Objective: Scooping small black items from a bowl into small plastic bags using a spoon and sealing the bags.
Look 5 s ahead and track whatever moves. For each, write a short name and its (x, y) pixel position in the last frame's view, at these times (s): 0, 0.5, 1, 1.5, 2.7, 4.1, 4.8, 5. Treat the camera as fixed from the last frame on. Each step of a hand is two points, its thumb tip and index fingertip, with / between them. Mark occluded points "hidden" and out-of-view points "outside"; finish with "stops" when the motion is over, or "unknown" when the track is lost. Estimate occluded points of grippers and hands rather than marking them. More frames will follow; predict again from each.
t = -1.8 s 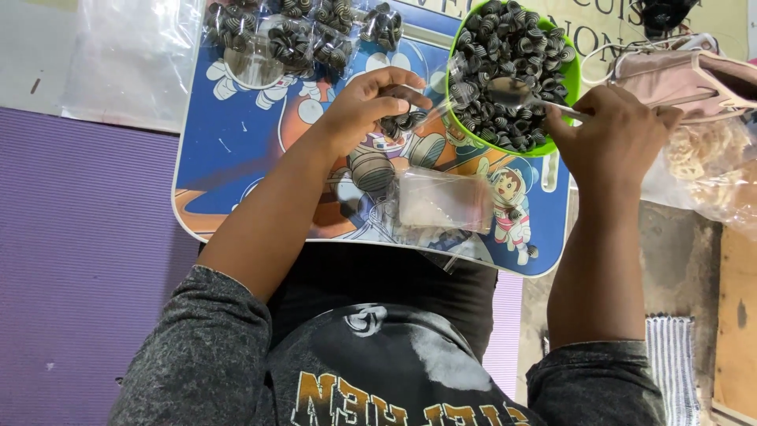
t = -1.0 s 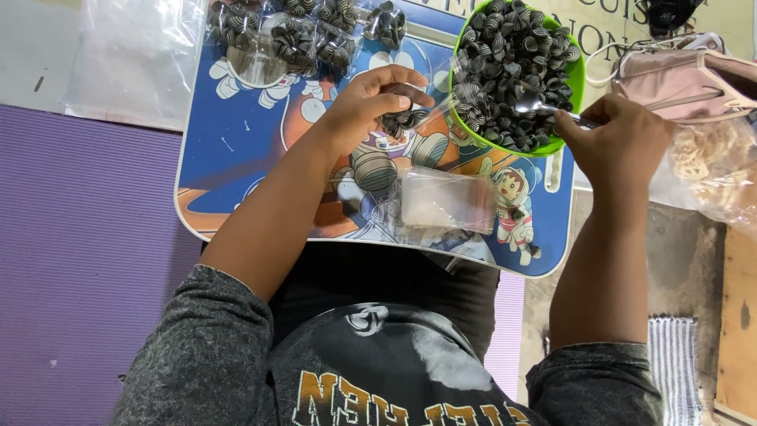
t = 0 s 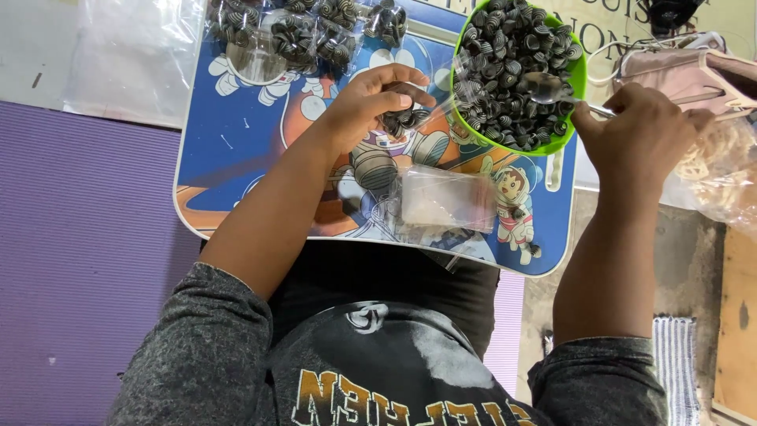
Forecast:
metal spoon: (565, 98) (556, 110) (565, 97) (550, 107) (501, 113) (543, 113) stops
left hand: (402, 103)/(423, 81) (401, 105)/(421, 82) (401, 106)/(421, 83) (404, 107)/(425, 85) (407, 112)/(432, 88) (416, 117)/(429, 87) (408, 90)/(419, 84) (410, 91)/(422, 84)
right hand: (581, 98)/(613, 111) (575, 117)/(600, 132) (577, 101)/(600, 122) (578, 118)/(604, 132) (531, 96)/(550, 118) (564, 122)/(587, 140) (550, 139)/(579, 142) (556, 145)/(574, 138)

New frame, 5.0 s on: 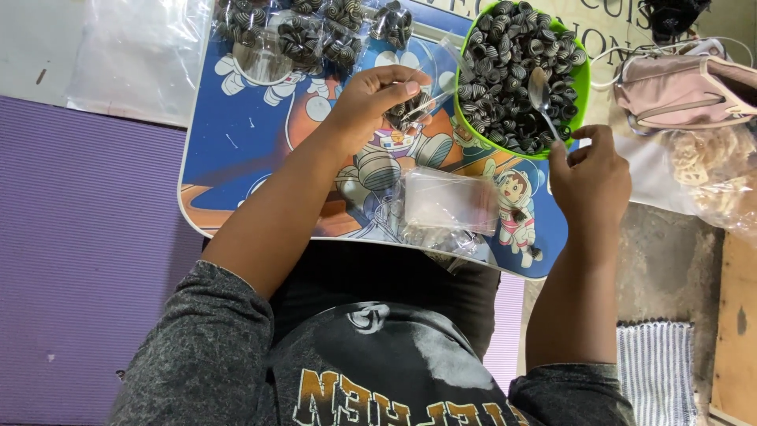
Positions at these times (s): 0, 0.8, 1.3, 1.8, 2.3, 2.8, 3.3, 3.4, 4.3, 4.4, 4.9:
metal spoon: (548, 115) (583, 100) (564, 113) (536, 113) (507, 110) (500, 114) (496, 115) (493, 116) (503, 116) (498, 119) (508, 117)
small clear plastic bag: (414, 102) (413, 111) (413, 111) (419, 121) (414, 122) (416, 124) stops
left hand: (415, 91)/(426, 83) (414, 98)/(427, 84) (413, 97)/(428, 86) (420, 112)/(436, 99) (413, 101)/(433, 97) (415, 109)/(434, 106) (416, 111)/(439, 110) stops
right hand: (560, 147)/(578, 140) (612, 118)/(606, 125) (594, 132)/(602, 139) (587, 126)/(585, 127) (564, 108)/(561, 126) (554, 103)/(553, 123) (542, 108)/(544, 129) (529, 109)/(535, 126) (546, 116)/(546, 138) (534, 110)/(534, 135) (548, 118)/(550, 138)

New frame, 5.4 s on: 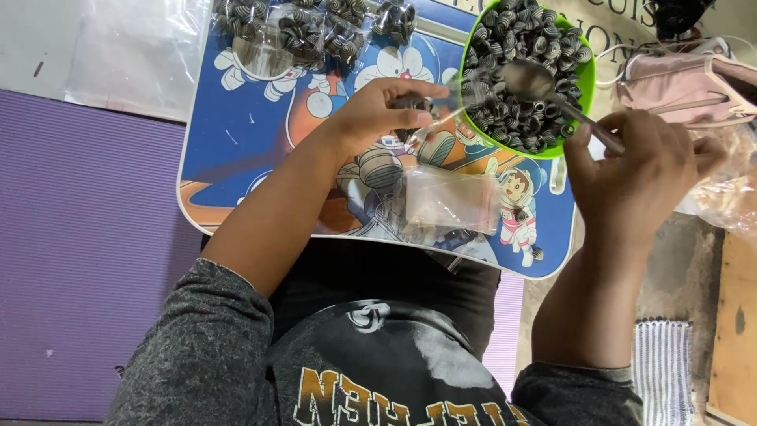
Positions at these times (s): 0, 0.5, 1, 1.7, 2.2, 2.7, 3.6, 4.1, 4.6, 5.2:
metal spoon: (558, 102) (534, 113) (542, 128) stops
small clear plastic bag: (421, 114) (422, 105) (436, 127) (431, 117) (442, 121) (449, 132) (424, 133) (423, 130) (418, 126) (435, 124)
left hand: (425, 124)/(445, 95) (427, 113)/(437, 75) (445, 125)/(455, 107) (421, 90)/(430, 93) (421, 86)/(435, 88) (396, 113)/(406, 105) (402, 107)/(410, 105) (398, 114)/(403, 101) (376, 64)/(403, 105) (406, 121)/(421, 107)
right hand: (598, 119)/(603, 130) (546, 134)/(590, 120) (462, 124)/(451, 118) (439, 134)/(446, 111) (445, 120)/(426, 107) (445, 128)/(426, 122) (433, 122)/(419, 116) (432, 124)/(421, 103) (437, 148)/(415, 129) (422, 133)/(428, 103)

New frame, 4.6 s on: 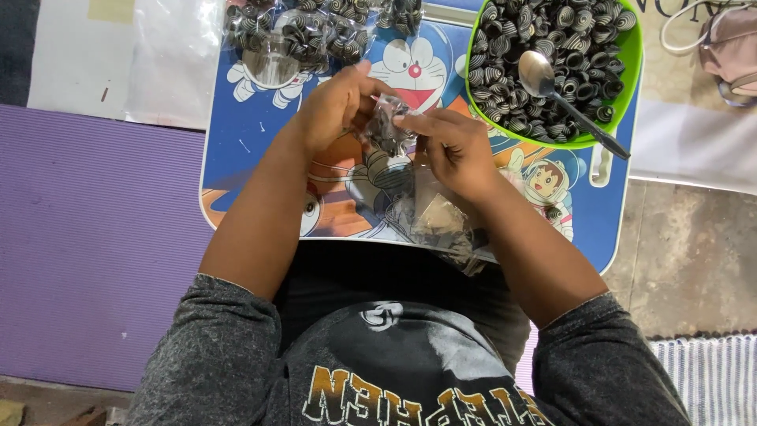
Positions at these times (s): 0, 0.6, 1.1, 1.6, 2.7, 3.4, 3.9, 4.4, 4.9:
small clear plastic bag: (388, 123) (403, 119) (412, 114) (378, 62) (405, 56) stops
small clear plastic bag: hidden hidden hidden hidden hidden hidden hidden (459, 299) (463, 281)
left hand: (361, 65)/(398, 101) (396, 117)/(413, 101) (399, 129)/(410, 94) (380, 87)/(366, 60) (405, 109)/(407, 88) (454, 221)/(459, 215) (462, 227)/(448, 217) (441, 301)/(459, 283) (451, 287)/(477, 269)
right hand: (433, 141)/(401, 124) (409, 128)/(413, 96) (415, 130)/(421, 99) (403, 145)/(413, 100) (429, 132)/(434, 133) (458, 165)/(448, 154) (483, 147)/(438, 147) (464, 146)/(422, 149) (457, 155)/(415, 156)

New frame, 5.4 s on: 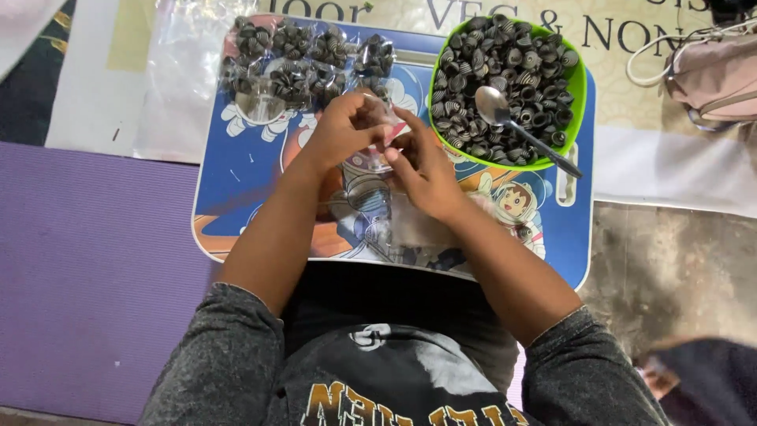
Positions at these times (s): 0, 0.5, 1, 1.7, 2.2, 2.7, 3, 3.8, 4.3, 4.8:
small clear plastic bag: (381, 125) (382, 136) (381, 136) (375, 143) (388, 143) (388, 139) (387, 141) (381, 146) stops
left hand: (394, 131)/(384, 126) (383, 122)/(392, 125) (387, 128)/(387, 130) (375, 114)/(396, 132) (392, 148)/(392, 136) (389, 132)/(392, 132) (387, 131)/(393, 129) stops
right hand: (392, 154)/(398, 112) (407, 138)/(394, 147) (404, 146)/(398, 118) (402, 145)/(399, 141) (408, 138)/(412, 138) (428, 122)/(425, 121) (440, 123)/(438, 115) (650, 221)/(523, 120) (529, 137)/(528, 120) (542, 143)/(551, 137)

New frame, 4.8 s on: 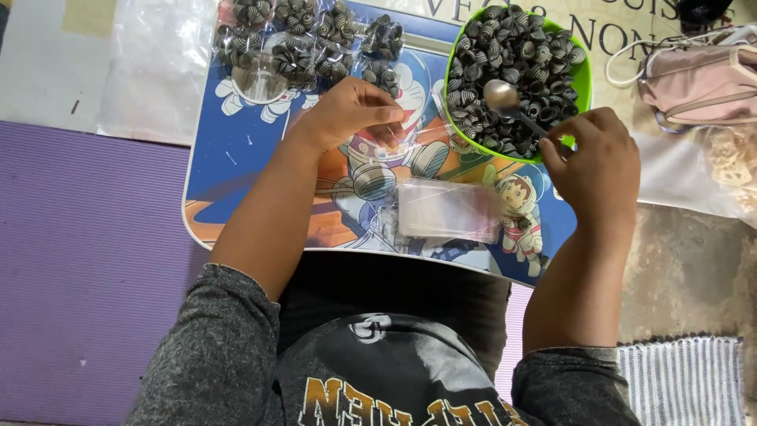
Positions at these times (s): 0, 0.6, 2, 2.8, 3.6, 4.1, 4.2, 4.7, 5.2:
metal spoon: (528, 120) (599, 36) (551, 111) (527, 114) (497, 123) (470, 124) (463, 126) (461, 107) (464, 116)
spoonful of black striped snacks: hidden hidden hidden (492, 104) (466, 119) (438, 125) (430, 129) (413, 124) (395, 136)
right hand: (548, 141)/(556, 136) (629, 64)/(624, 52) (566, 116)/(577, 118) (562, 120)/(570, 117) (528, 122)/(540, 122) (494, 119)/(510, 119) (486, 120)/(508, 119) (493, 79)/(513, 106) (503, 97)/(515, 122)

